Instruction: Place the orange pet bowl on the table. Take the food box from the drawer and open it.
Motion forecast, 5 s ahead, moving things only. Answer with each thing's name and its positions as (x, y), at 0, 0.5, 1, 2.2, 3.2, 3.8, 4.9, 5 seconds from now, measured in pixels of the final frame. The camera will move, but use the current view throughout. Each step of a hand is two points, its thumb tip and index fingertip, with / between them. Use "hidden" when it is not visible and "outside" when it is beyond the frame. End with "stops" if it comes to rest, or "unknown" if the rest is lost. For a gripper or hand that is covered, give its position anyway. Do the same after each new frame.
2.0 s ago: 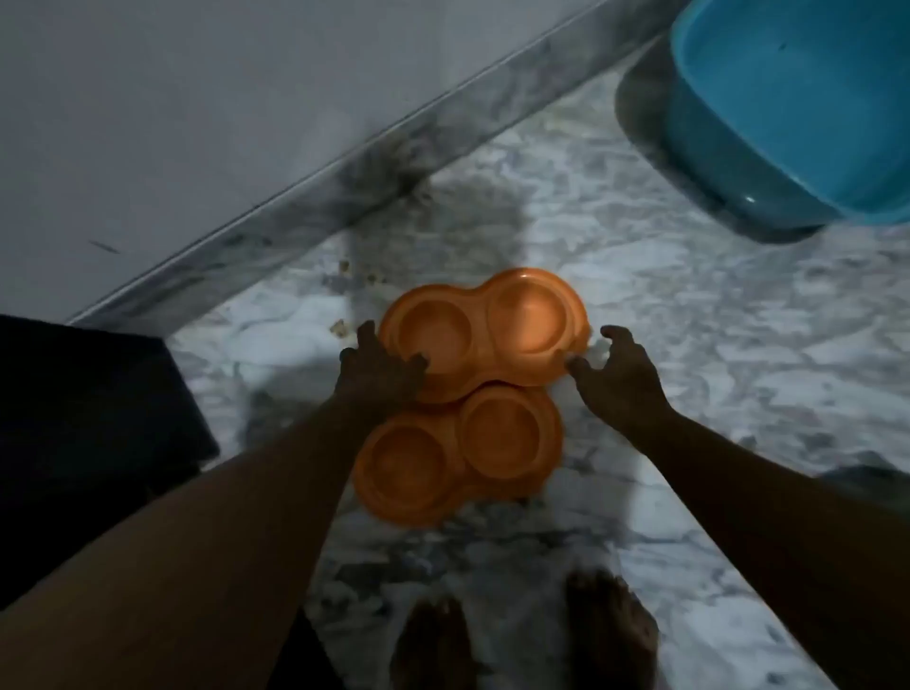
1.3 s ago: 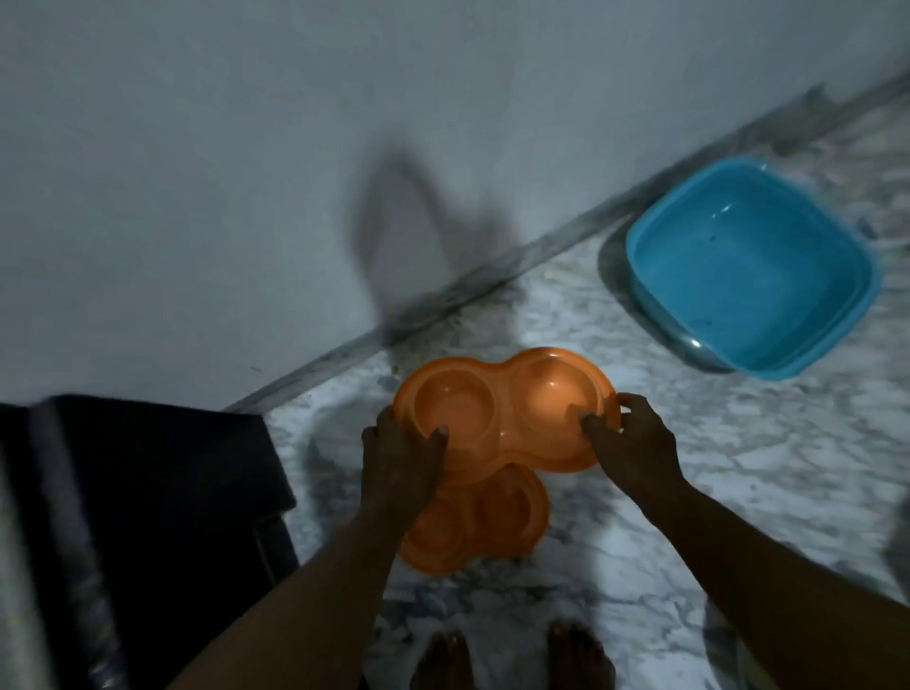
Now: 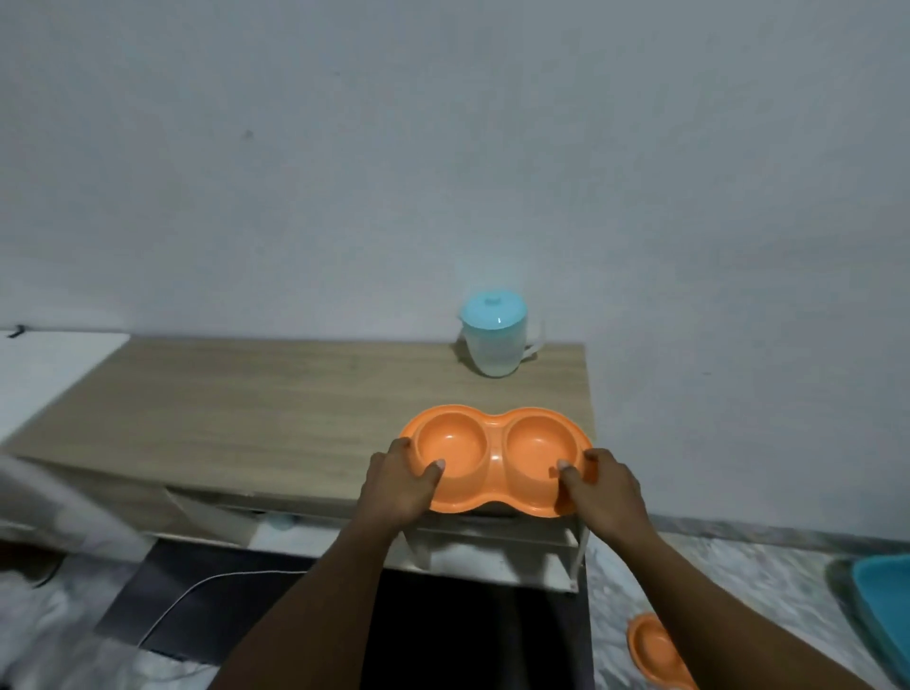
orange double pet bowl: (496, 458) (472, 424) (452, 419) stops
clear plastic food box: hidden hidden hidden (479, 519) (455, 577) (281, 504) (278, 418) (279, 418)
clear box lid with blue seal: hidden hidden hidden hidden (463, 561) (305, 469) (309, 419) (310, 420)
left hand: (441, 460)/(406, 439) (426, 428)/(397, 412) (406, 424)/(389, 410) (449, 547)/(433, 531) (443, 587)/(430, 587) (275, 507)/(262, 500) (281, 423)/(277, 434) (281, 425)/(280, 433)
right hand: (562, 459)/(587, 452) (521, 421)/(545, 419) (496, 416)/(521, 419) (520, 551)/(528, 546) (497, 590)/(507, 565) (342, 488)/(368, 465) (330, 419)/(341, 435) (330, 421)/(341, 439)

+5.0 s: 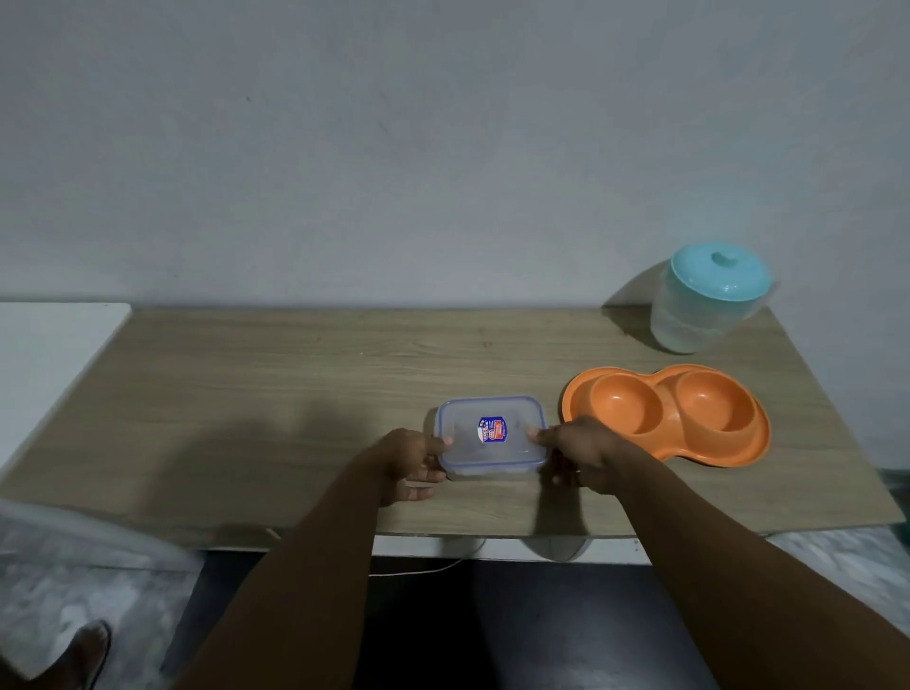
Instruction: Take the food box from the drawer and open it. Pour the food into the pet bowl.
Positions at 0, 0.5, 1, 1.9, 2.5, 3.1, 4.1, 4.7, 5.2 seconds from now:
clear plastic food box: (491, 445) (483, 445) (498, 458) (499, 453) (499, 453) (499, 453) (540, 383) (754, 347) (733, 353)
clear box lid with blue seal: (491, 431) (484, 432) (497, 440) (513, 404) (401, 408) (399, 455) stops
left hand: (452, 441)/(449, 451) (465, 470)/(439, 486) (490, 454)/(476, 471) (468, 402)/(458, 401) (353, 394)/(356, 412) (380, 453)/(374, 445) (490, 377)/(489, 386) (625, 437)/(594, 383) (616, 462)/(586, 386)
right hand: (525, 434)/(536, 453) (530, 406)/(535, 398) (519, 416)/(524, 445) (564, 378)/(556, 371) (437, 394)/(464, 413) (448, 449)/(450, 419) (579, 361)/(588, 355) (749, 344)/(773, 320) (692, 368)/(726, 317)

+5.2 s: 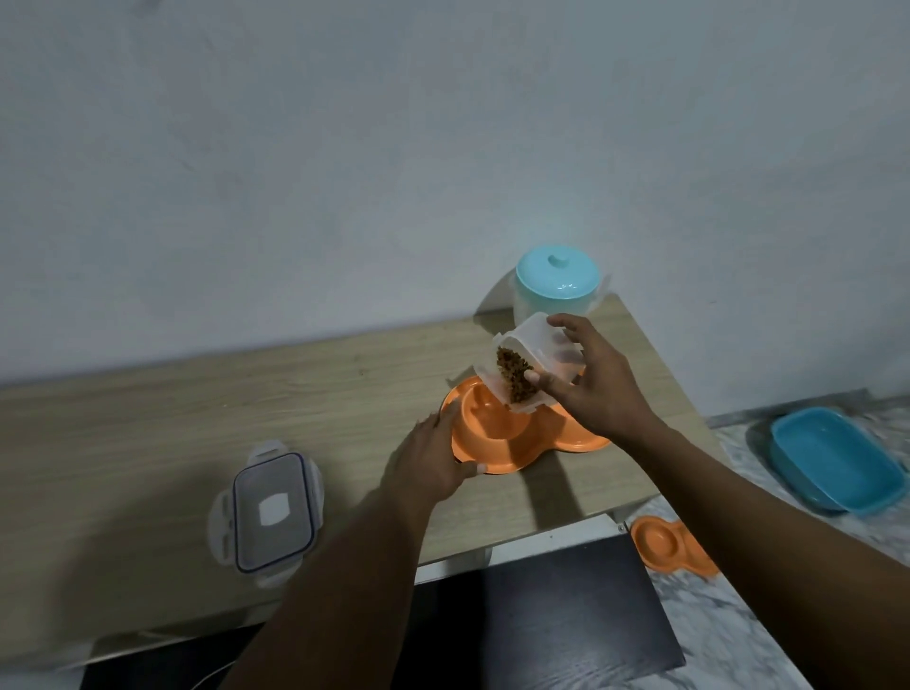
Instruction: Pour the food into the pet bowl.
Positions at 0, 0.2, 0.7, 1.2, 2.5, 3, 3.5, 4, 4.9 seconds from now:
clear plastic food box: (532, 363) (528, 364) (521, 365) (528, 364) (528, 393) (403, 441) (376, 457) stops
left hand: (490, 470)/(457, 399) (490, 470)/(456, 405) (488, 472)/(457, 418) (490, 471)/(457, 418) (435, 412)/(430, 404) (370, 429)/(371, 443) (346, 463)/(343, 471) (349, 465)/(346, 468) (385, 407)/(377, 411)
right hand: (529, 372)/(552, 319) (526, 375)/(549, 318) (519, 377)/(543, 320) (529, 373)/(553, 318) (573, 354)/(548, 370) (440, 384)/(440, 406) (413, 454)/(406, 435) (407, 449)/(412, 434) (476, 414)/(476, 427)

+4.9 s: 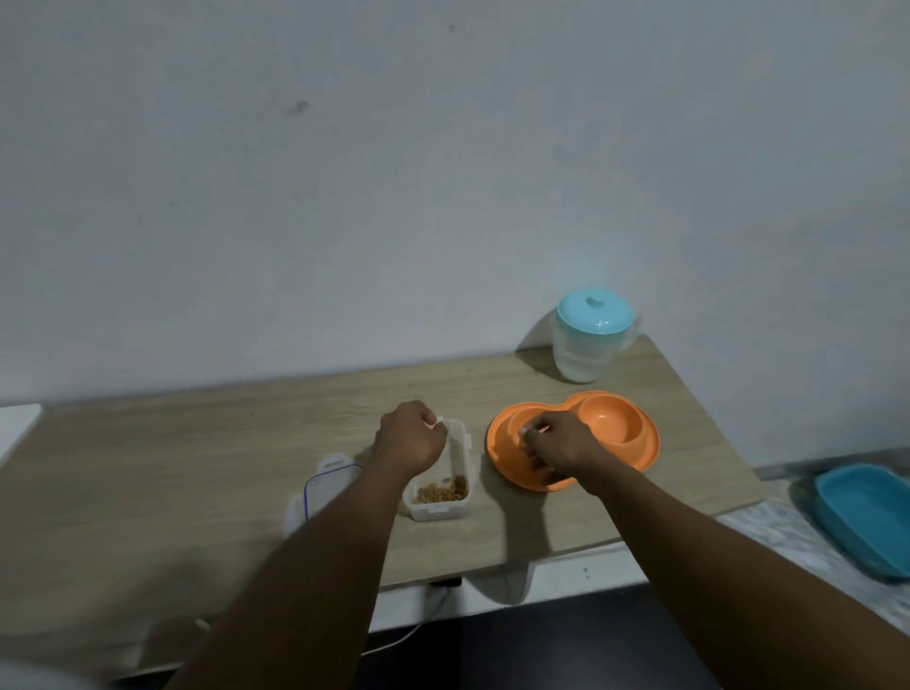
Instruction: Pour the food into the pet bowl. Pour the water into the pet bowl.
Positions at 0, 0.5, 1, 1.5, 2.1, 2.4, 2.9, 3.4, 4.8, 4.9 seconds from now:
water pitcher with blue lid: (591, 333) (591, 333) (591, 333) (591, 333) (591, 328) (594, 332) (659, 351) (659, 367) stops
left hand: (445, 421)/(437, 425) (577, 409)/(562, 397) (648, 461)/(599, 397) (594, 463)/(568, 409) (585, 459)/(565, 422) stops
right hand: (526, 429)/(525, 441) (669, 407)/(667, 419) (727, 363)/(718, 384) (655, 302)/(641, 322) (620, 291)/(603, 310) (624, 299)/(616, 314) (679, 319)/(678, 321) (667, 337)/(669, 330) (677, 333)/(675, 328) (681, 329)/(679, 328)

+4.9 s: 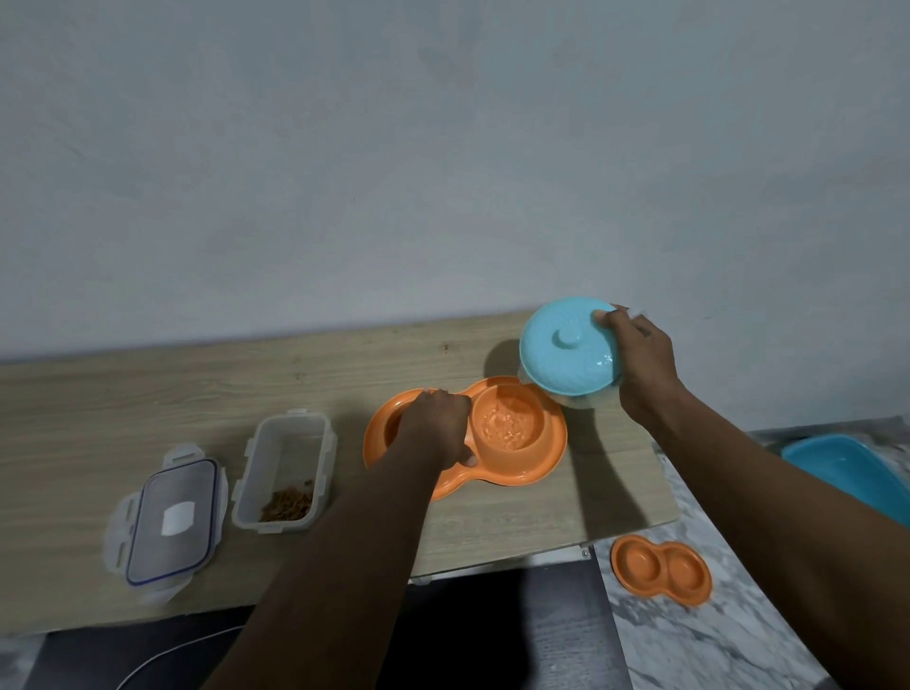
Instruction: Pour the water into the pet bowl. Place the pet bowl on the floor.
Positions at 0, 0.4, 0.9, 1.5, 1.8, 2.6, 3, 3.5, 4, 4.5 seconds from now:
orange double pet bowl: (468, 435) (467, 436) (469, 435) (466, 437) (467, 438) (502, 448) (677, 480) outside outside (797, 482)
water pitcher with blue lid: (572, 350) (559, 326) (528, 311) stops
left hand: (474, 464)/(464, 411) (475, 465)/(462, 414) (477, 462)/(464, 412) (397, 431)/(386, 417) (381, 443)/(381, 445) (394, 463)/(409, 450) (548, 465)/(549, 445) (842, 541)/(834, 513) (841, 477)/(841, 467) (733, 460)/(733, 458)
right hand: (596, 314)/(597, 311) (586, 290)/(582, 299) (563, 266)/(559, 288) (564, 415)/(564, 412) (564, 420)/(561, 421) (601, 441)/(607, 441) (808, 495)/(813, 496) outside outside (858, 510)/(860, 507)

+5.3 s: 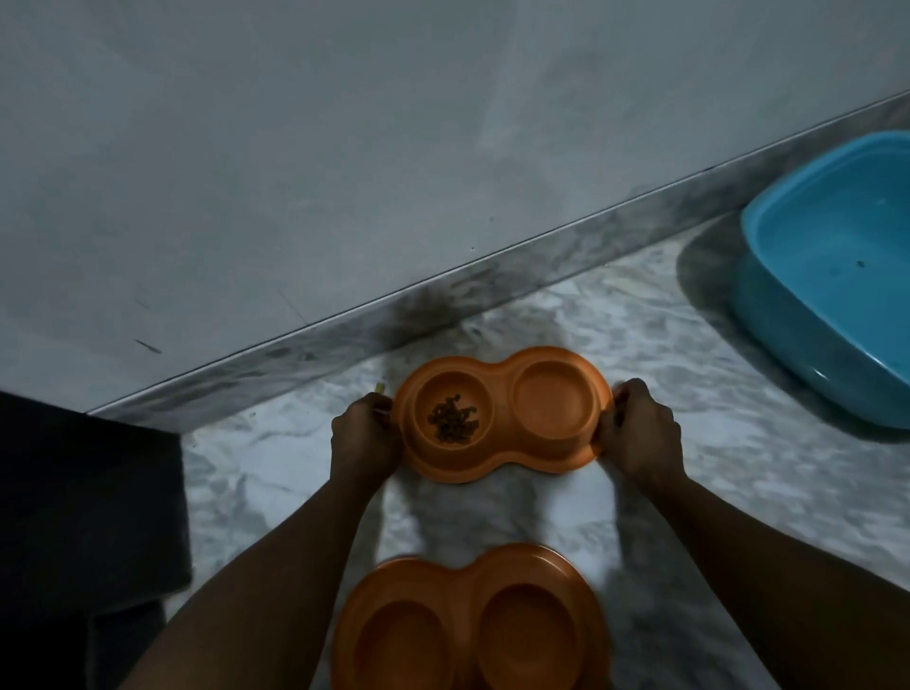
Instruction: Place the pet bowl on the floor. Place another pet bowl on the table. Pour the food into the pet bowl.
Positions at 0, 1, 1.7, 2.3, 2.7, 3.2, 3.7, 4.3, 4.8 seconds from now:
orange double pet bowl: (502, 413) (484, 445) stops
orange double pet bowl: (471, 630) (469, 632) outside hidden hidden hidden hidden hidden hidden
left hand: (389, 431)/(395, 411) (337, 669)/(325, 650) unknown
right hand: (611, 412)/(615, 404) (608, 658)/(611, 648) unknown

